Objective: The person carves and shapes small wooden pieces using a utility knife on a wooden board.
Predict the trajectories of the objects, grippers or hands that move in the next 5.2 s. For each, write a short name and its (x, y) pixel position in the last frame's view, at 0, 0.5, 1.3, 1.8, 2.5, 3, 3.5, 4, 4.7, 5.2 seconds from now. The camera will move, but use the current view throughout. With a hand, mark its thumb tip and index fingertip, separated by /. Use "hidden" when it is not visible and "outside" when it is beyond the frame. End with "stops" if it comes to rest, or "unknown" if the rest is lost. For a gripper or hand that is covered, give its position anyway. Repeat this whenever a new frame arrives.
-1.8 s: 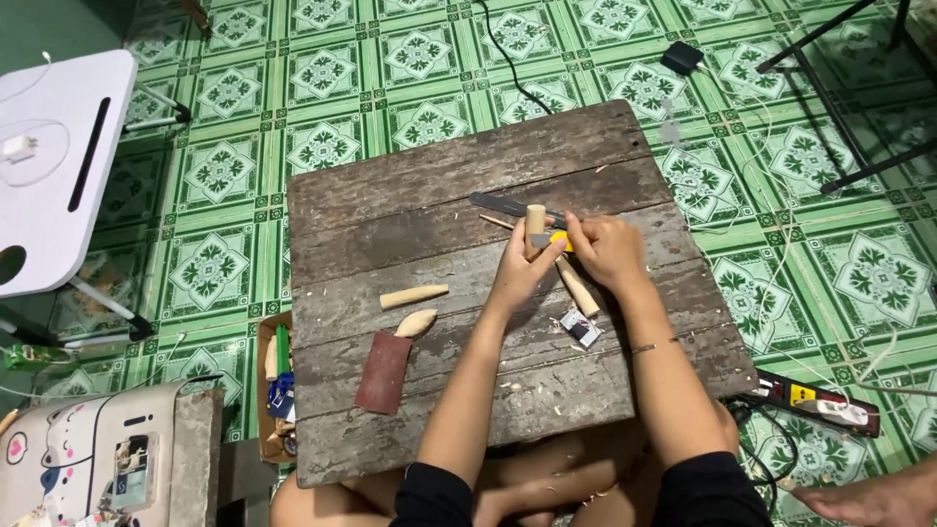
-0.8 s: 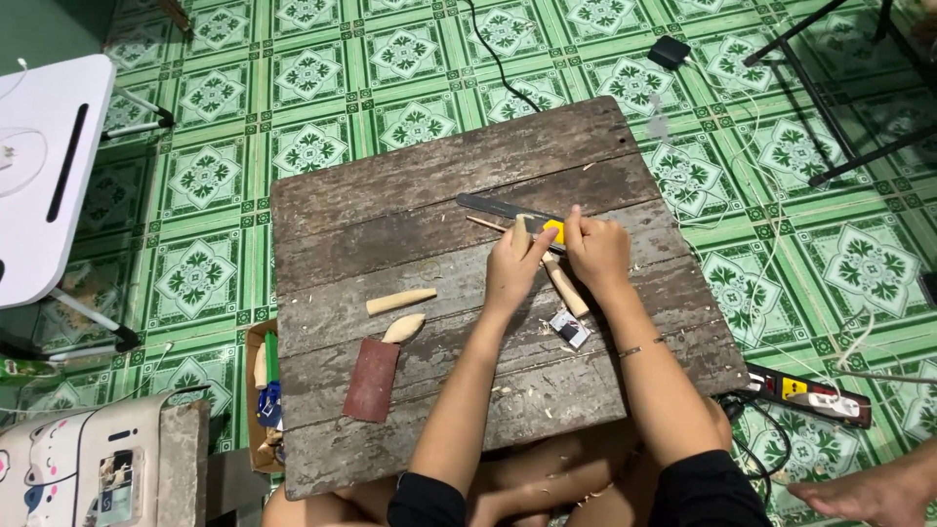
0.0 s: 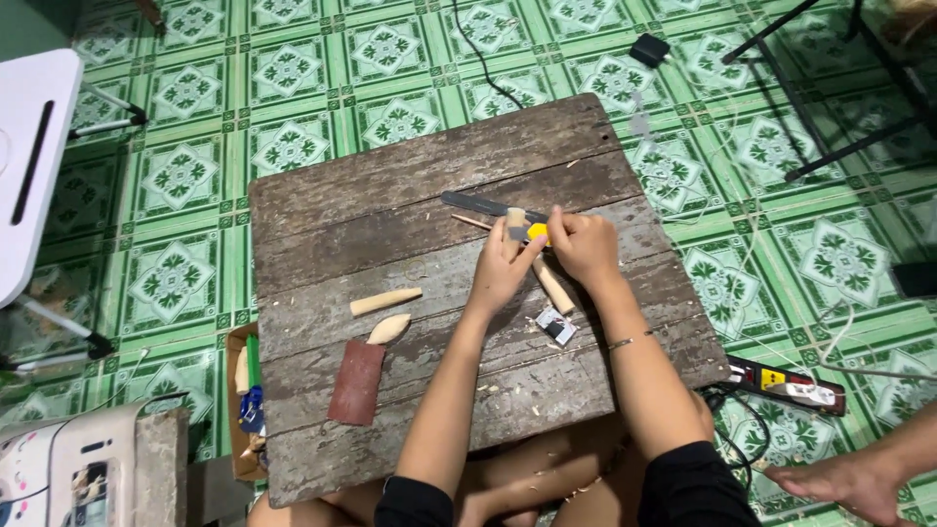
left hand: (550, 239)/(531, 226) (544, 248)/(521, 197) (546, 242)/(521, 202) (546, 246)/(517, 192) (546, 235)/(525, 204) (552, 240)/(530, 212) (556, 244)/(534, 215) (552, 243)/(532, 221) (550, 244)/(530, 230) (548, 247)/(520, 216)

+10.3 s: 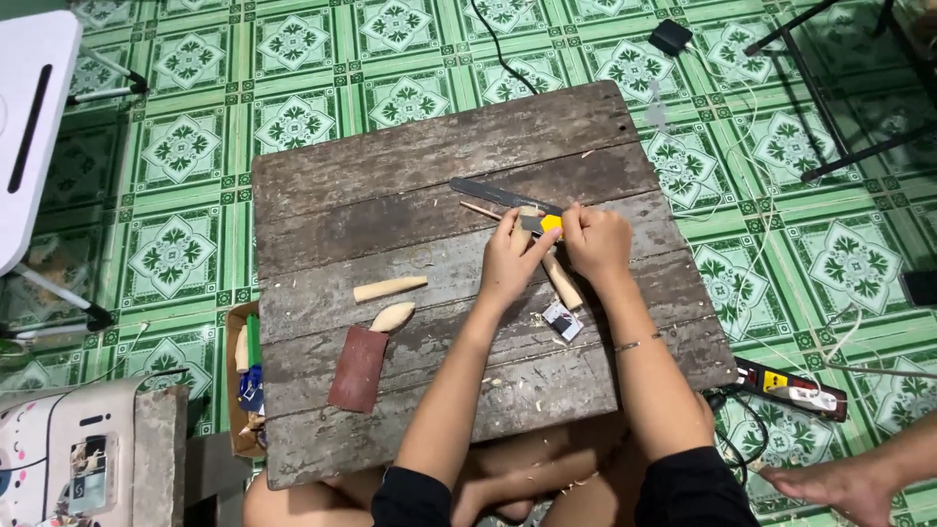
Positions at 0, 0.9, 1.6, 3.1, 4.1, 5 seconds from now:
yellow utility knife: (552, 224) (579, 207) (561, 222) (569, 212) (552, 219) (558, 223)
left hand: (561, 233)/(538, 215) (557, 226)/(535, 214) (564, 231)/(549, 224) (523, 210)/(546, 214) (563, 226)/(552, 214) (568, 235)/(558, 214)
right hand: (574, 207)/(578, 244) (603, 198)/(592, 234) (579, 205)/(583, 236) (588, 200)/(587, 231) (574, 204)/(577, 239) (577, 205)/(579, 238)

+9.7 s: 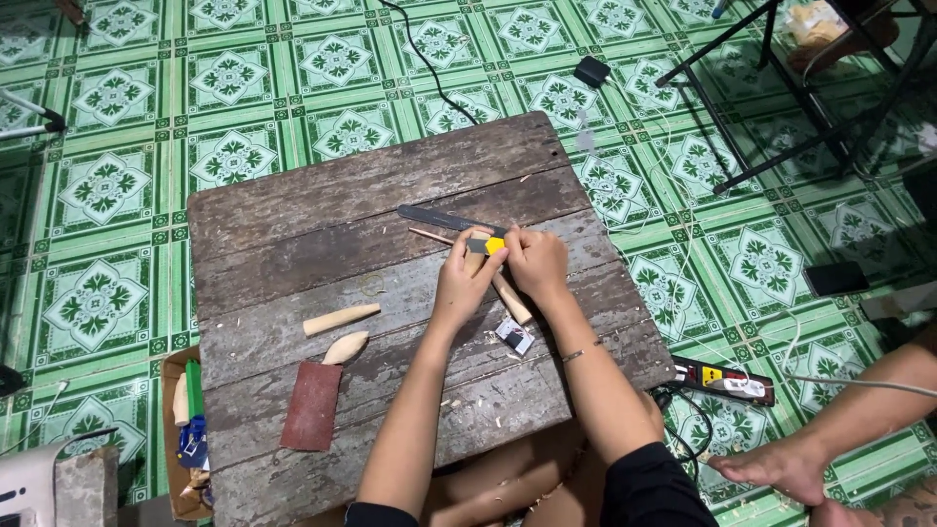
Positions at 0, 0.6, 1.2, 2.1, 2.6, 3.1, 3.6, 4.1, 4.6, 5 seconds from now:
left hand: (505, 250)/(489, 232) (507, 251)/(489, 232) (509, 251)/(486, 234) (512, 252)/(490, 244) (509, 250)/(489, 247) (506, 245)/(478, 233) (510, 256)/(485, 234) (507, 253)/(488, 236) (507, 257)/(487, 244) (507, 255)/(491, 251)

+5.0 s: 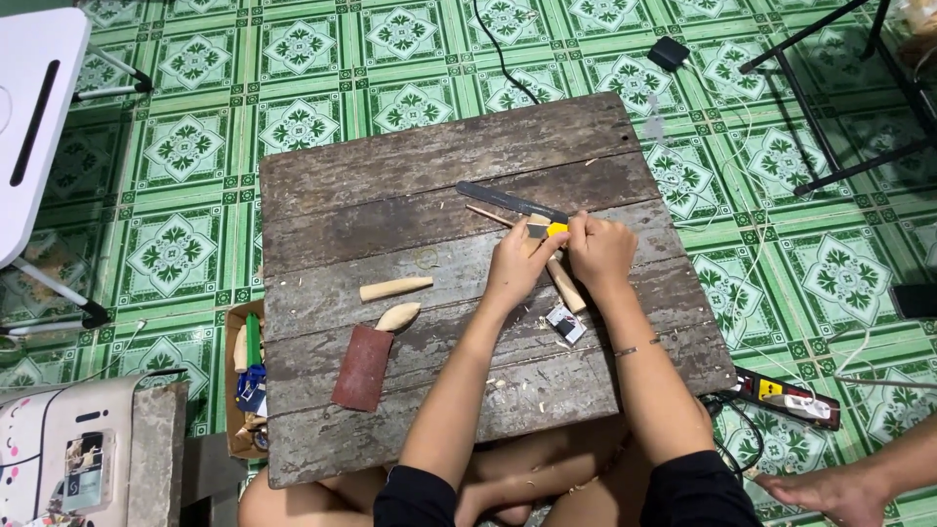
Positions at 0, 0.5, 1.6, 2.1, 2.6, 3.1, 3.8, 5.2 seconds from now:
yellow utility knife: (558, 230) (561, 221) (582, 219) (562, 233) (564, 231) (575, 223) (565, 233) (565, 233)
left hand: (570, 238)/(552, 232) (566, 226)/(548, 239) (528, 226)/(546, 214) (572, 246)/(546, 224) (567, 241)/(552, 231) (573, 238)/(551, 227) (546, 241)/(543, 223) (578, 241)/(548, 223)
right hand: (579, 214)/(581, 244) (581, 210)/(579, 239) (603, 211)/(595, 244) (581, 216)/(589, 249) (587, 214)/(589, 246) (597, 210)/(593, 241) (579, 218)/(586, 252) (587, 215)/(589, 248)

